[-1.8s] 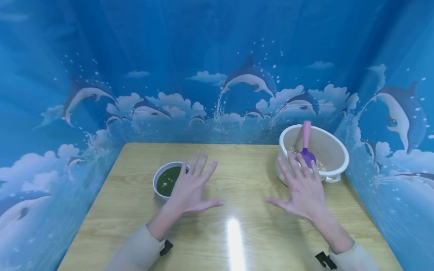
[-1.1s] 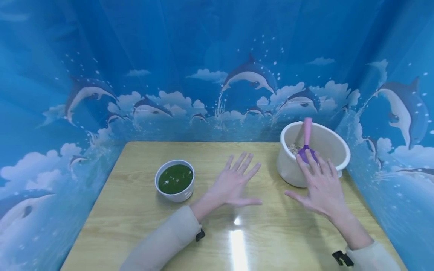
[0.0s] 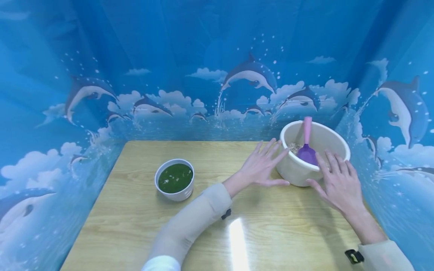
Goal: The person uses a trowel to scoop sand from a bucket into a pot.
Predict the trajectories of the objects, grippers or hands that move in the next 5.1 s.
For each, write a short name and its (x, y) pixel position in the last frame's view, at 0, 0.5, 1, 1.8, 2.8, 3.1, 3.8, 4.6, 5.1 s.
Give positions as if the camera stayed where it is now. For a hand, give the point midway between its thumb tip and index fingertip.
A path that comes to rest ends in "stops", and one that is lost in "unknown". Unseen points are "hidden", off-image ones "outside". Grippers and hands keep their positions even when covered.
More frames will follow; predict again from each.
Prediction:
white plastic bucket: (313, 153) (313, 153) (313, 152) (313, 153) (304, 154) (301, 154) (291, 155) (280, 155) (273, 155)
right hand: (313, 167) (315, 166) (313, 162) (313, 157) (303, 159) (300, 160) (291, 161) (280, 162) (272, 162)

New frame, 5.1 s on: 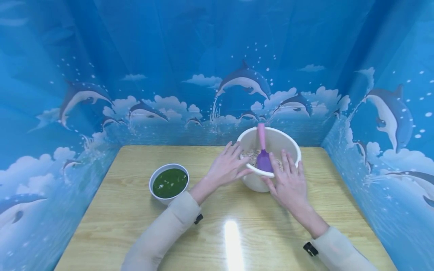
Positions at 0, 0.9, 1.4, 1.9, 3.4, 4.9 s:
white plastic bucket: (267, 159) (257, 158) (251, 157) (246, 157) stops
purple trowel with pink handle: (263, 151) (263, 151) (263, 151) (263, 151) (263, 151) (245, 150)
left hand: (251, 165) (239, 165) (233, 164) (228, 165) unknown
right hand: (266, 165) (254, 165) (247, 164) (242, 163) (254, 151) (245, 145)

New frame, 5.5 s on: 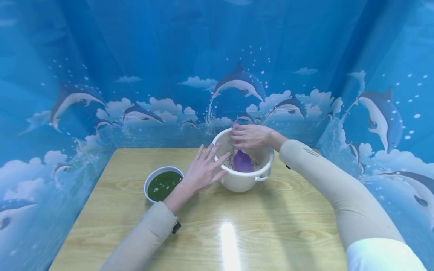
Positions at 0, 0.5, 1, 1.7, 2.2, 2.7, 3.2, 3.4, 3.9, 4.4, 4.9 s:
purple trowel with pink handle: (240, 151) (241, 152) (244, 152) (246, 149) (244, 144) (242, 139) (242, 142) (243, 143) (245, 147) (245, 149) (245, 154)
right hand: (239, 145) (239, 146) (244, 147) (246, 146) (244, 140) (242, 134) (242, 138) (243, 140) (245, 144) (245, 147) (244, 152)

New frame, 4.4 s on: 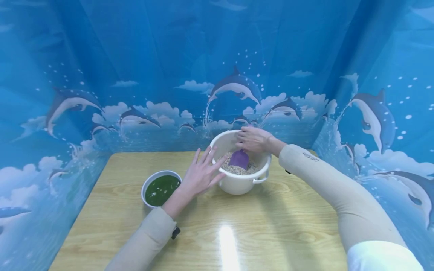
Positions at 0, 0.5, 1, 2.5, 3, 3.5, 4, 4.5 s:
purple trowel with pink handle: (242, 151) (242, 156) (241, 159) (241, 162) (240, 161) (240, 159) (244, 157) (246, 153)
right hand: (243, 149) (242, 154) (240, 157) (240, 160) (240, 159) (242, 157) (248, 154) (251, 150)

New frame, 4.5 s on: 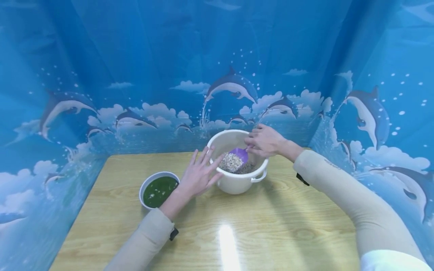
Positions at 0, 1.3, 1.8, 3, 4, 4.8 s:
purple trowel with pink handle: (243, 153) (244, 152) (242, 152) (240, 152) (236, 153) (229, 156)
left hand: (222, 164) (222, 164) (215, 165) (182, 180) (157, 188) (155, 188)
right hand: (248, 150) (250, 149) (247, 149) (246, 149) (242, 151) (235, 153)

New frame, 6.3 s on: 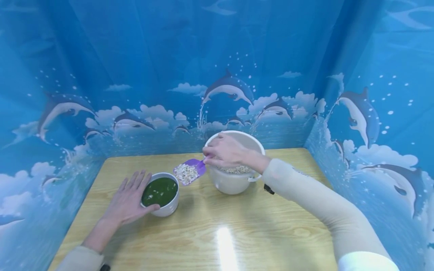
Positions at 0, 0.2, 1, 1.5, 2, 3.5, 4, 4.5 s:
purple trowel with pink handle: (200, 165) (197, 166) (191, 169) (188, 170) (185, 171) (179, 170) stops
right hand: (205, 160) (202, 162) (195, 165) (191, 165) (189, 166) (180, 165) (178, 163) (178, 161)

